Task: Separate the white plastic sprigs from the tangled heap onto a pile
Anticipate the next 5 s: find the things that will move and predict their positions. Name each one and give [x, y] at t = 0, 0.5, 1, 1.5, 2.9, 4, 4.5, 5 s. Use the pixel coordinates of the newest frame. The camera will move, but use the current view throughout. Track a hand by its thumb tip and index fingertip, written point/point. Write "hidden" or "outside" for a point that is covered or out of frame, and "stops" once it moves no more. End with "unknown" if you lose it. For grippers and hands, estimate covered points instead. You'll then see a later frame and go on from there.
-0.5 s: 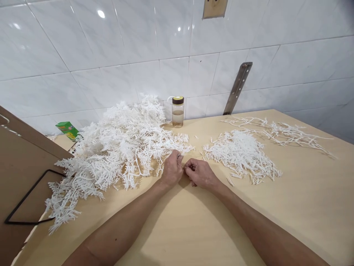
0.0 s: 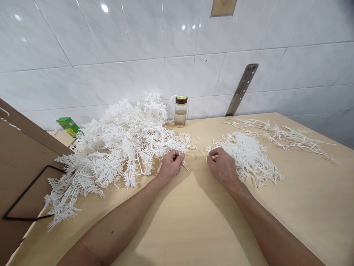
small white plastic sprig: hidden hidden [185, 164] [186, 165] [211, 155] hidden hidden hidden
small white plastic sprig: hidden hidden hidden hidden hidden [184, 165] [219, 152] hidden
left hand: [186, 153]/[181, 160] [187, 156]/[184, 161] [187, 157]/[184, 162] [186, 157]/[183, 162] [186, 153]/[181, 158] [186, 155]/[182, 159] [189, 158]/[189, 164] [198, 172]/[200, 173]
right hand: [208, 157]/[208, 156] [186, 163]/[187, 168] [187, 164]/[190, 171] [187, 166]/[190, 170] [204, 156]/[206, 156] [186, 169]/[185, 170] [213, 151]/[213, 152] [195, 163]/[195, 163]

